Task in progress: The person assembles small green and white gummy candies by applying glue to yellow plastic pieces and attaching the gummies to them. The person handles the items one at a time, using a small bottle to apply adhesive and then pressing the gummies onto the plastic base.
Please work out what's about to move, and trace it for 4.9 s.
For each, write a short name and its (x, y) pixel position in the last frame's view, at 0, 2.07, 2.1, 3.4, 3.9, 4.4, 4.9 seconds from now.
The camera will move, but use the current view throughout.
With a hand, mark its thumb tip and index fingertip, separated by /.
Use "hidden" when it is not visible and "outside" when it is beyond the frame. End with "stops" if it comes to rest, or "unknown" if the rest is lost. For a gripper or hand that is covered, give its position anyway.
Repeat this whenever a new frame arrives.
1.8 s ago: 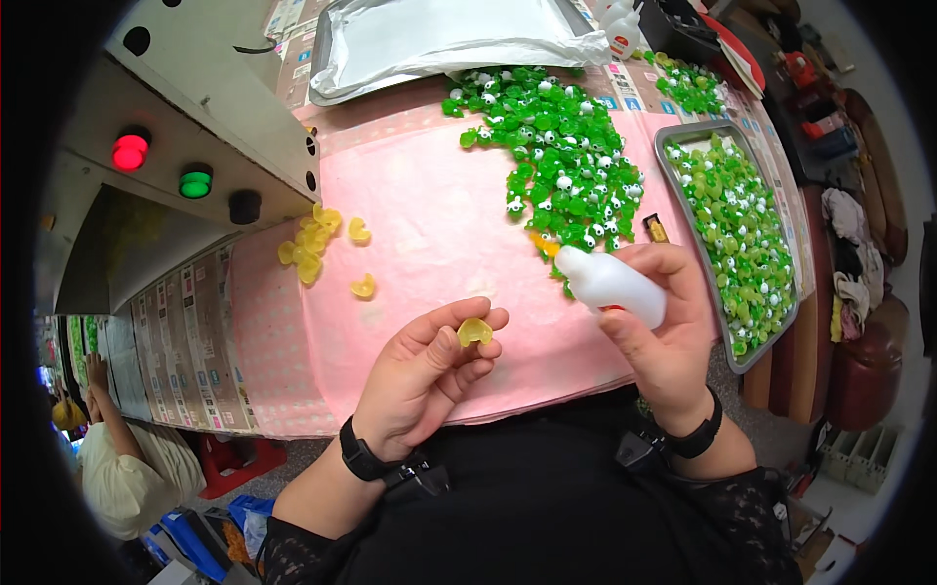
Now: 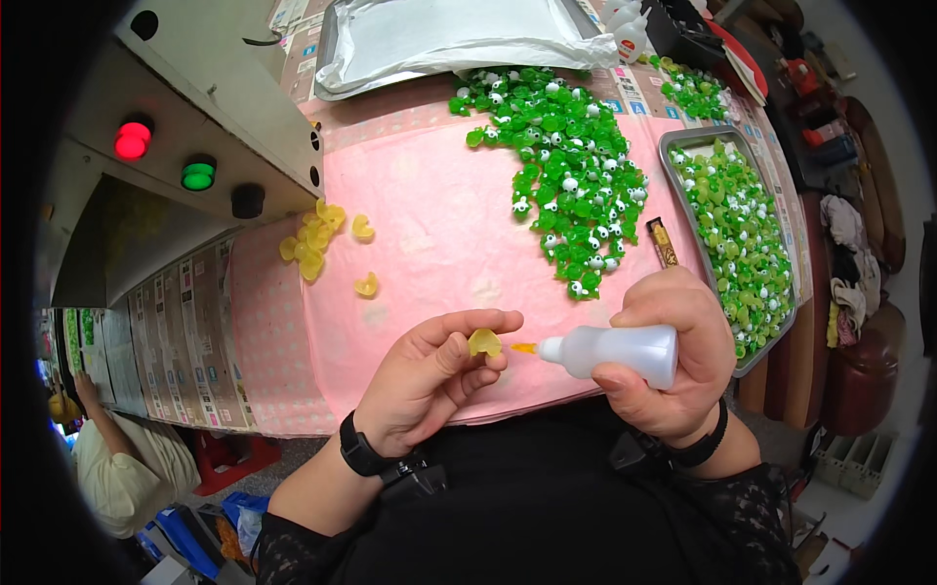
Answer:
white glue bottle with orange nozzle: (612, 352) (519, 385) stops
yellow plastic shell: (485, 344) (465, 314) (465, 315) hidden (505, 329) hidden hidden
green and white gummy: (611, 262) (608, 268) (606, 268) (496, 304) (505, 317) (512, 333) (517, 348)
left hand: (453, 331)/(499, 313) (435, 309)/(470, 283) (435, 310)/(470, 284) (484, 310)/(494, 265) (493, 330)/(486, 304) (500, 344)/(490, 334) (505, 362)/(494, 349)
right hand: (586, 368)/(623, 319) (619, 271)/(623, 257) (618, 273)/(623, 260) (502, 335)/(514, 307) (512, 341)/(518, 304) (522, 355)/(526, 333) (534, 361)/(530, 345)

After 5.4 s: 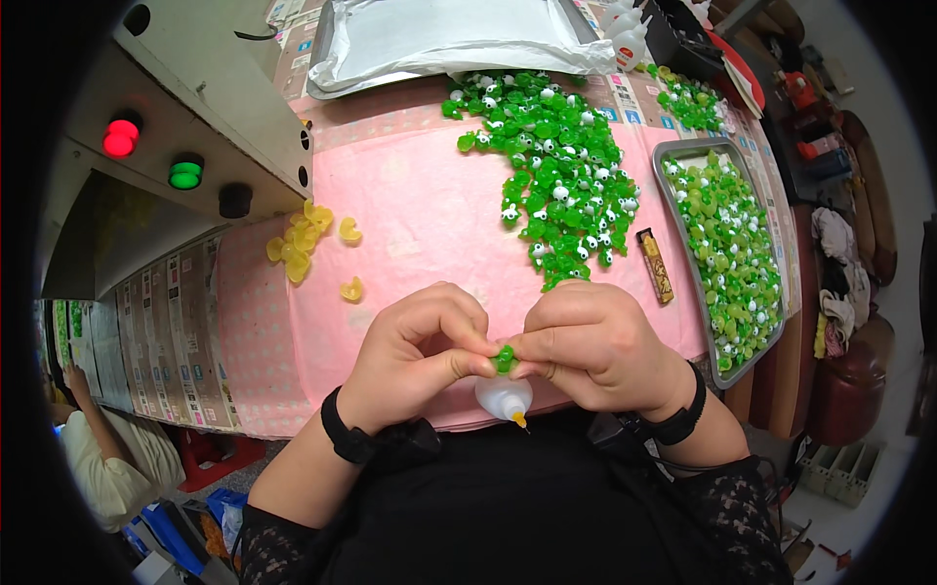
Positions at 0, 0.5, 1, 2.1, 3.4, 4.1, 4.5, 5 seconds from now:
white glue bottle with orange nozzle: (504, 396) (504, 396) (504, 396) (504, 396) (568, 357) (615, 319) (592, 369) (578, 375)
yellow plastic shell: (351, 290) (351, 290) (351, 290) (351, 290) (451, 340) (470, 345) stops
green and white gummy: (505, 358) (503, 359) (504, 360) (516, 336) hidden hidden hidden hidden
right hand: (522, 368)/(518, 353) (524, 370)/(516, 354) (524, 370)/(516, 354) (526, 353)/(527, 328) (544, 384)/(537, 321) (596, 354)/(631, 293) (561, 400)/(605, 338) (550, 397)/(589, 344)

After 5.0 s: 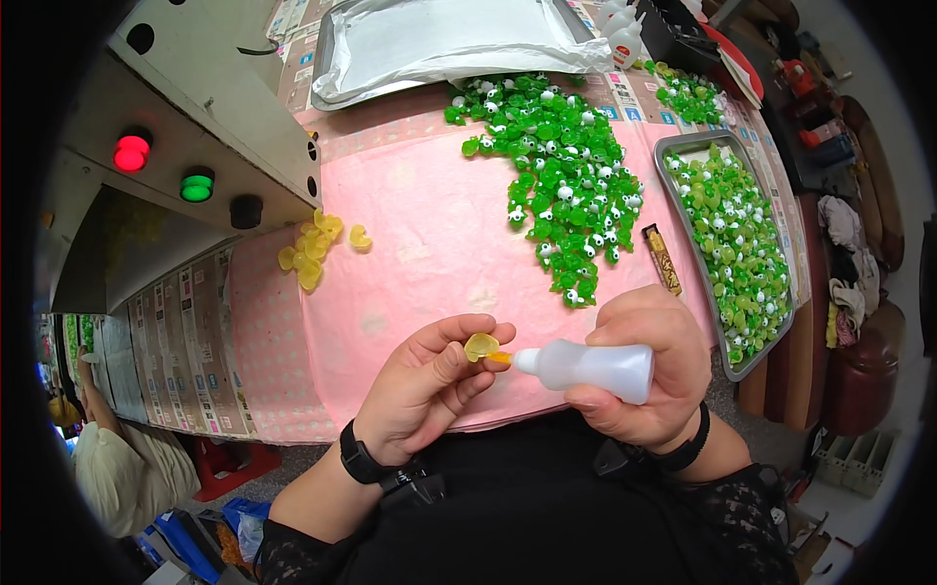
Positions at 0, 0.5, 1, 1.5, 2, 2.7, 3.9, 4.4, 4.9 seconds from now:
white glue bottle with orange nozzle: (586, 369) (607, 361) (602, 358) (620, 333) (528, 377) stops
yellow plastic shell: (480, 347) (481, 348) (482, 353) (479, 351) (463, 319) (467, 319) hidden (504, 331) hidden
green and white gummy: (586, 288) (586, 288) (586, 288) (586, 288) (586, 288) (581, 282) (490, 306) (504, 322) (510, 343)
left hand: (450, 346)/(484, 319) (451, 346)/(486, 319) (450, 337)/(496, 328) (448, 336)/(491, 322) (427, 313)/(463, 290) (434, 313)/(470, 289) (476, 307)/(486, 266) (488, 333)/(478, 301) (501, 358)/(489, 343)
right hand: (560, 393)/(596, 338) (580, 383)/(618, 333) (576, 379)/(611, 329) (601, 364)/(629, 305) (546, 393)/(539, 354) (592, 295)/(587, 275) (519, 335)/(510, 291) (515, 341)/(516, 309) (520, 355)/(530, 342)

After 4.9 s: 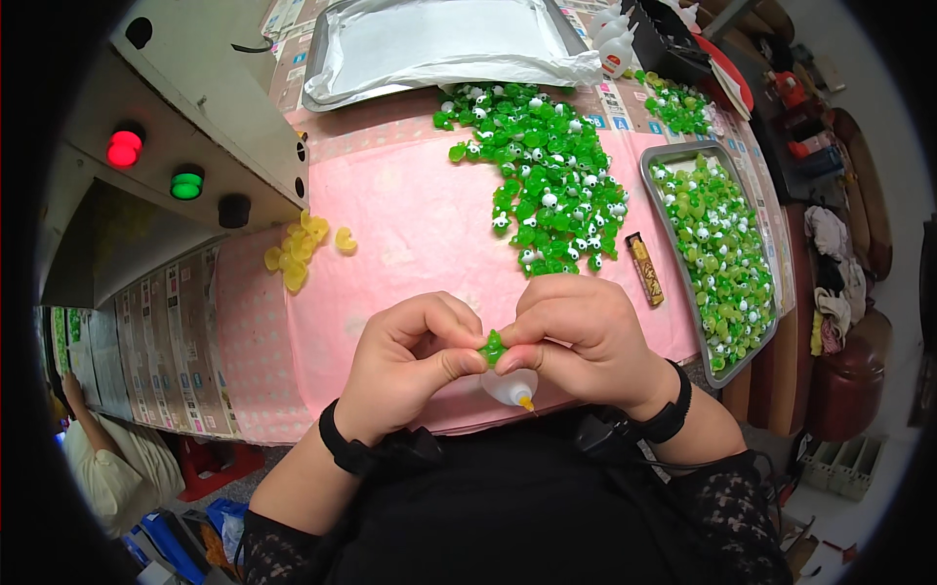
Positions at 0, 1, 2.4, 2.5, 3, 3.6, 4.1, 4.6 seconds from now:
white glue bottle with orange nozzle: (511, 383) (511, 383) (511, 383) (511, 383) (511, 383) (511, 383) (511, 384) (571, 318)
yellow plastic shell: (346, 240) (346, 240) (346, 240) (346, 240) (346, 240) hidden hidden (467, 338)
green and white gummy: (492, 348) (495, 338) (490, 332) (490, 334) (493, 322) hidden hidden hidden
left hand: (482, 362)/(471, 348) (486, 354)/(475, 344) (479, 344)/(470, 338) (478, 346)/(470, 339) (472, 335)/(475, 317) (347, 239)/(352, 227) (396, 305)/(419, 282) (454, 336)/(470, 318)
right hand: (502, 360)/(512, 348) (505, 354)/(505, 332) (507, 336)/(499, 325) (506, 337)/(498, 326) (499, 340)/(498, 307) (729, 232)/(740, 212) (519, 423)/(509, 359) (550, 342)/(556, 279)

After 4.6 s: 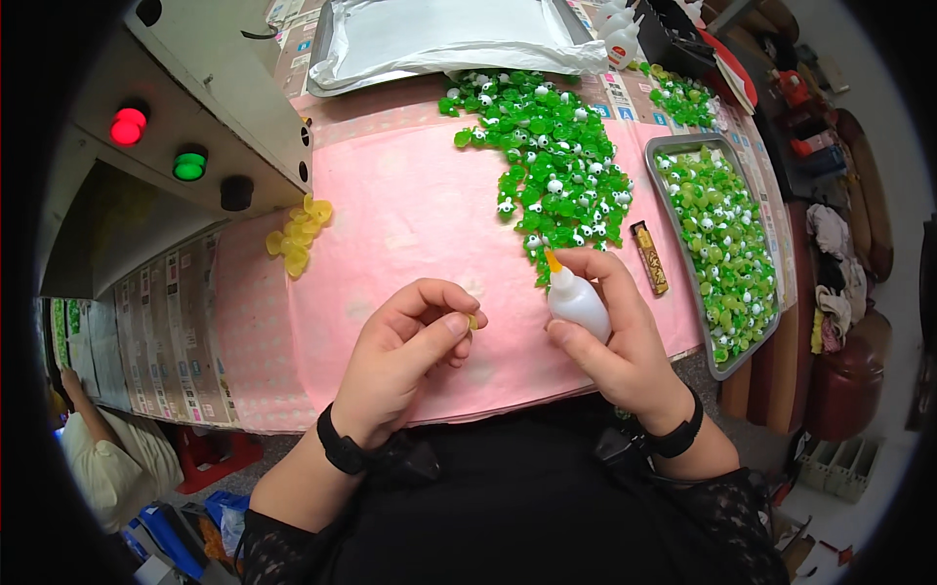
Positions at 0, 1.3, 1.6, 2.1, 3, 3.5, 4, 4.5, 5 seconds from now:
white glue bottle with orange nozzle: (577, 303) (580, 348) (597, 343) (596, 342) (517, 371) (507, 373) stops
yellow plastic shell: (471, 322) (468, 332) (470, 334) (471, 340) (437, 298) (441, 297) (452, 297) (488, 295) (494, 305)
green and white gummy: (557, 291) (557, 291) (557, 291) (557, 291) (557, 291) (542, 297) (523, 309) (511, 296) (486, 292)
left hand: (459, 320)/(475, 302) (435, 323)/(472, 306) (436, 323)/(474, 308) (439, 323)/(488, 317) (394, 288)/(435, 268) (404, 293)/(442, 267) (421, 294)/(452, 267) (477, 306)/(488, 262) (481, 305)/(485, 256)
right hand: (555, 328)/(561, 264) (548, 377)/(590, 317) (565, 368)/(606, 314) (570, 364)/(607, 316) (529, 387)/(517, 343) (568, 311)/(565, 292) (541, 316)/(534, 297) (538, 317)/(535, 301) (514, 319)/(507, 299)

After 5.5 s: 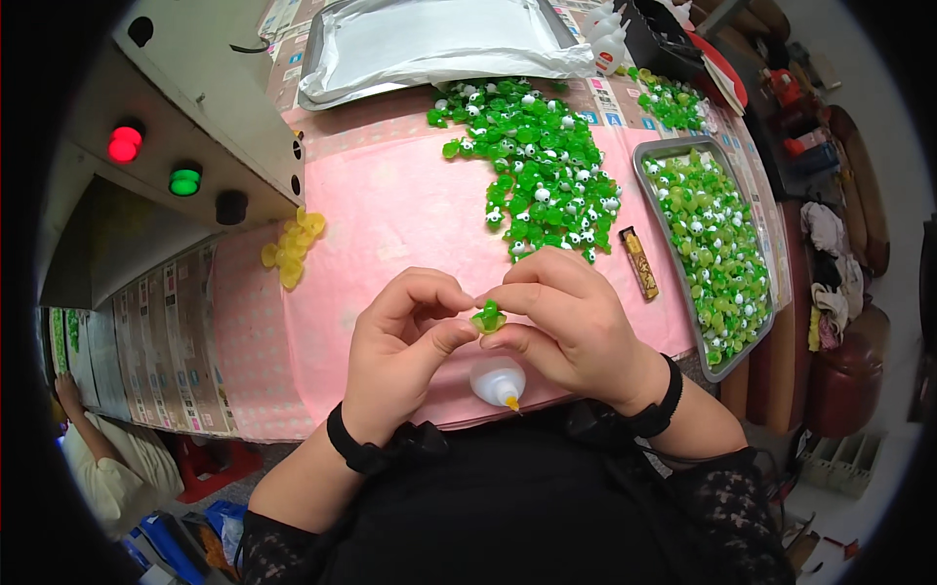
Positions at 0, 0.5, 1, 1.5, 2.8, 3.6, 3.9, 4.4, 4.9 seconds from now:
green and white gummy: (489, 314) (495, 330) (495, 328) (492, 322) (498, 340) (498, 340) (498, 338) (495, 321) (493, 321)
left hand: (472, 327)/(464, 295) (480, 343)/(472, 335) (481, 343)/(472, 335) (480, 338)/(471, 333) (480, 351)/(472, 344) unknown
right hand: (496, 341)/(496, 305) (505, 350)/(508, 329) (506, 347)/(505, 326) (506, 342)/(497, 319) (515, 346)/(510, 337) (518, 343)/(506, 335) (521, 341)/(510, 332) (500, 347)/(501, 316) (498, 341)/(497, 312)

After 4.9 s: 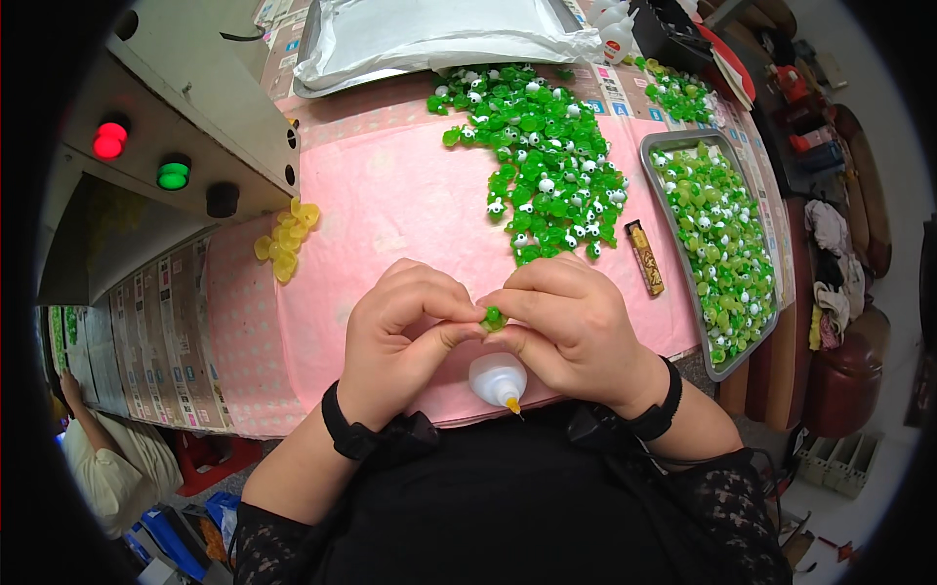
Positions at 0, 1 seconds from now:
left hand: (475, 331)/(473, 322) (265, 281)/(267, 238)
right hand: (499, 338)/(498, 308) (697, 249)/(712, 233)

